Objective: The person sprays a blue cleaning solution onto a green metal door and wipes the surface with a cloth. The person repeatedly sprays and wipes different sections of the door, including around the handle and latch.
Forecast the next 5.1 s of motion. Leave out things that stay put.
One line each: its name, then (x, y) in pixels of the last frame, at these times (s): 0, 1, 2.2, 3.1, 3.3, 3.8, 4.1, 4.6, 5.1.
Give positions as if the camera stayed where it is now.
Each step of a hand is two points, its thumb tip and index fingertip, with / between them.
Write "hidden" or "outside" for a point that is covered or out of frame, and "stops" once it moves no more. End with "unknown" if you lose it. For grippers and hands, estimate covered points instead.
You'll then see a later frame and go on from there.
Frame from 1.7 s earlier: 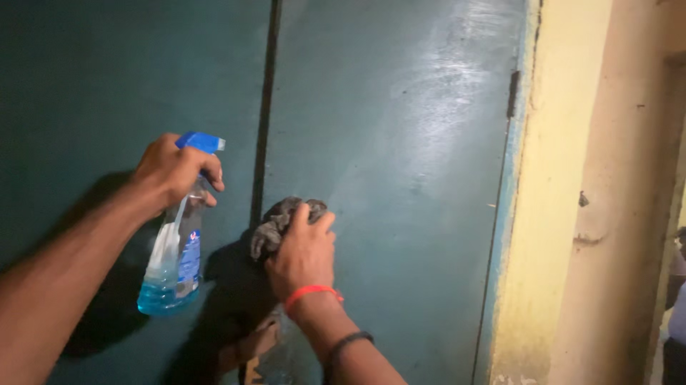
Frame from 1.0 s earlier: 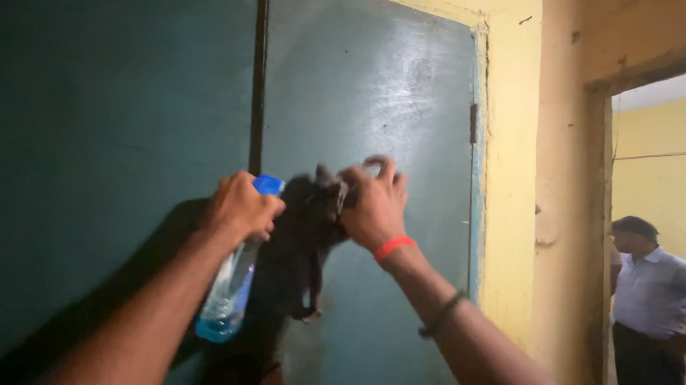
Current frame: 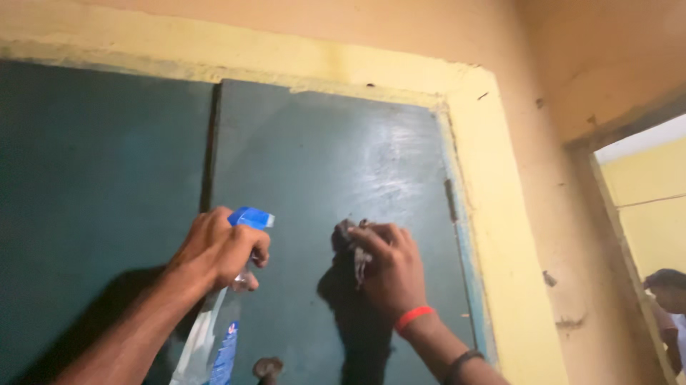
clear spray bottle with blue trigger head: (220, 319) (236, 315) (234, 315) (234, 318) (234, 318) (233, 315) (235, 319) stops
dark grey cloth: (356, 244) (307, 217) (288, 220) (291, 270) (295, 286) (303, 291) (337, 235) (310, 333) (293, 317)
left hand: (260, 250)/(257, 264) (248, 237)/(255, 241) (247, 243)/(256, 247) stops
right hand: (368, 258)/(353, 231) (319, 239)/(310, 206) (330, 245)/(291, 234) (301, 299)/(287, 275) (331, 316)/(293, 306) (302, 316)/(297, 289) (338, 258)/(342, 240) (331, 371)/(320, 343) (302, 355)/(282, 325)

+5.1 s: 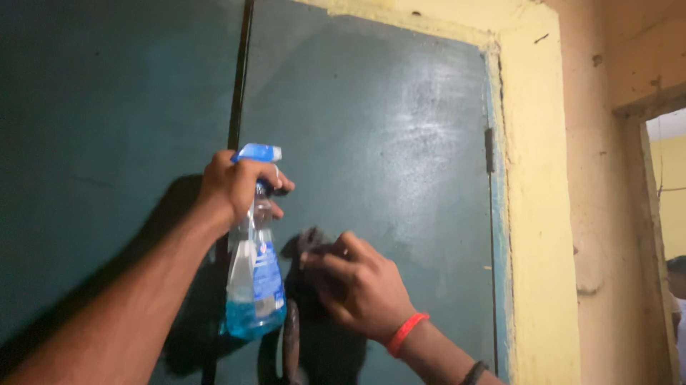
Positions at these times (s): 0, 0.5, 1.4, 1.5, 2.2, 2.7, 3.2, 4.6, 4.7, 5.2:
clear spray bottle with blue trigger head: (255, 250) (261, 253) (258, 249) (260, 247) (259, 251) (254, 251) (255, 255) (236, 331) (234, 340) (222, 358)
dark grey cloth: (315, 251) (339, 151) (328, 220) (341, 179) (351, 201) (336, 199) (328, 178) (353, 257) (335, 283) (341, 182)
left hand: (272, 176)/(281, 179) (274, 175)/(282, 177) (273, 174)/(282, 180) (273, 171)/(284, 178) (274, 175)/(287, 180) (275, 176)/(285, 177) (274, 176)/(283, 179) (264, 245)/(266, 251) (266, 256)/(266, 260) (264, 266)/(265, 267)
right hand: (322, 288)/(304, 258) (335, 197)/(332, 153) (352, 247)/(334, 240) (365, 194)/(349, 190) (365, 221)/(355, 210) (370, 230)/(351, 211) (344, 213)/(336, 187) (357, 298)/(359, 241) (353, 338)/(335, 278) (325, 192)/(354, 166)

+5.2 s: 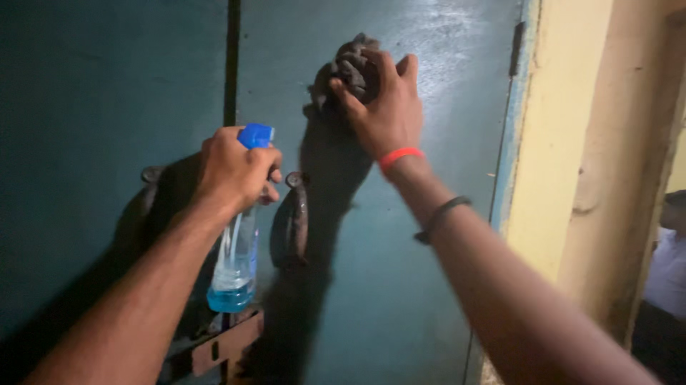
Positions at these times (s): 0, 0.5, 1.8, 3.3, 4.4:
clear spray bottle with blue trigger head: (238, 233) (238, 233) (257, 247) (148, 329) outside
dark grey cloth: (352, 73) (333, 72) (336, 210) (343, 255) (343, 292)
left hand: (273, 156)/(273, 158) (271, 157)/(273, 160) (272, 173)/(275, 176) (189, 320)/(161, 329) (292, 361)/(291, 366)
right hand: (334, 83)/(365, 55) (338, 103)/(337, 68) (354, 244)/(341, 203) (338, 268)/(357, 249) (341, 312)/(362, 296)

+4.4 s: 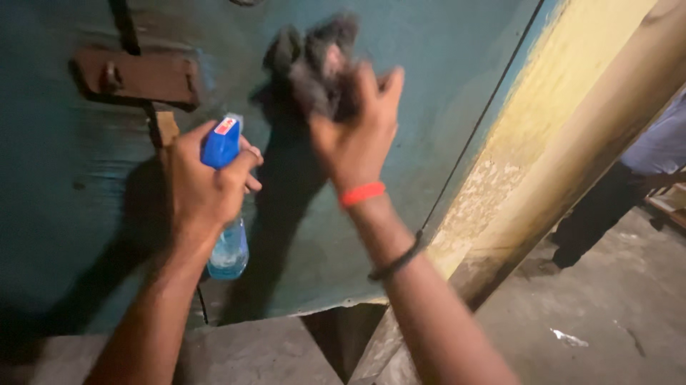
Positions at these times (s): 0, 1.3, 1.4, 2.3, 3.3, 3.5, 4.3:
clear spray bottle with blue trigger head: (227, 219) (229, 240) (228, 244) (219, 246) (218, 246) (206, 251) (100, 147)
dark grey cloth: (319, 66) (316, 89) (307, 141) (297, 187) (292, 100) (278, 151) (237, 8)
left hand: (251, 148)/(251, 154) (262, 168)/(259, 170) (259, 172)/(258, 173) (245, 176)/(247, 172) (241, 180)/(246, 177) (242, 181)/(240, 183) (122, 36)/(134, 42)
right hand: (315, 96)/(345, 73) (312, 117)/(344, 103) (305, 170)/(329, 149) (303, 214)/(305, 182) (304, 131)/(299, 89) (285, 176)/(284, 144) (274, 69)/outside

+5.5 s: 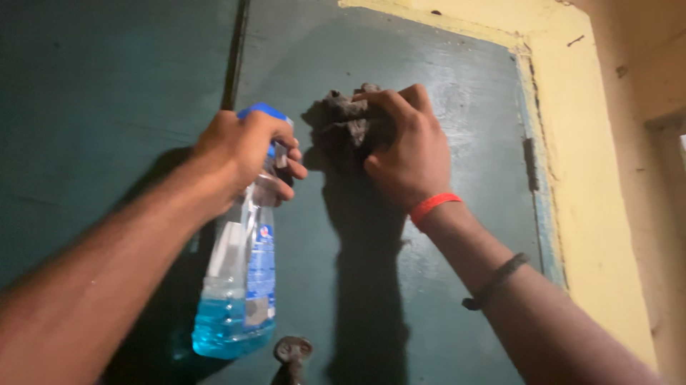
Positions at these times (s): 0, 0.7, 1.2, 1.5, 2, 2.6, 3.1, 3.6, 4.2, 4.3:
clear spray bottle with blue trigger head: (244, 244) (251, 243) (248, 243) (248, 243) (245, 237) (244, 247) (195, 242) (115, 207) (40, 214) (50, 210)
dark grey cloth: (349, 118) (348, 130) (346, 106) (344, 125) (332, 182) (353, 138) (321, 191) (314, 114) (324, 93) (232, 97)
left hand: (288, 136)/(295, 155) (286, 140)/(295, 156) (287, 136)/(294, 154) (288, 138)/(295, 155) (287, 135)/(293, 154) (282, 140)/(291, 157) (277, 146)/(272, 164) (189, 109)/(188, 132) (100, 81)/(115, 137) (105, 81)/(121, 135)
right hand: (381, 146)/(362, 100) (373, 158)/(362, 113) (366, 140)/(364, 95) (365, 146)/(359, 103) (361, 214)/(346, 166) (381, 169)/(386, 127) (359, 204)/(344, 163) (320, 142)/(336, 100) (316, 108)/(341, 87) (242, 131)/(252, 84)

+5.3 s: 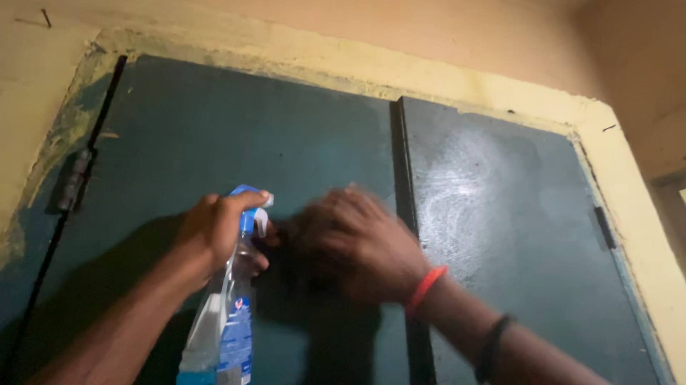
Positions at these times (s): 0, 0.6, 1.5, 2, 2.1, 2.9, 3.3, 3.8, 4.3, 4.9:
clear spray bottle with blue trigger head: (225, 304) (227, 300) (189, 280) outside outside outside outside outside outside outside
dark grey cloth: (313, 230) (325, 289) (292, 245) (149, 291) (170, 325) outside outside outside outside outside
left hand: (267, 192)/(270, 228) (260, 191)/(268, 220) (217, 175)/(229, 204) (16, 248)/(33, 261) outside/(19, 340) outside outside outside outside outside
right hand: (342, 268)/(311, 242) (352, 322)/(320, 299) (314, 277)/(285, 248) (185, 327)/(135, 306) (206, 384)/(152, 378) outside outside outside outside outside

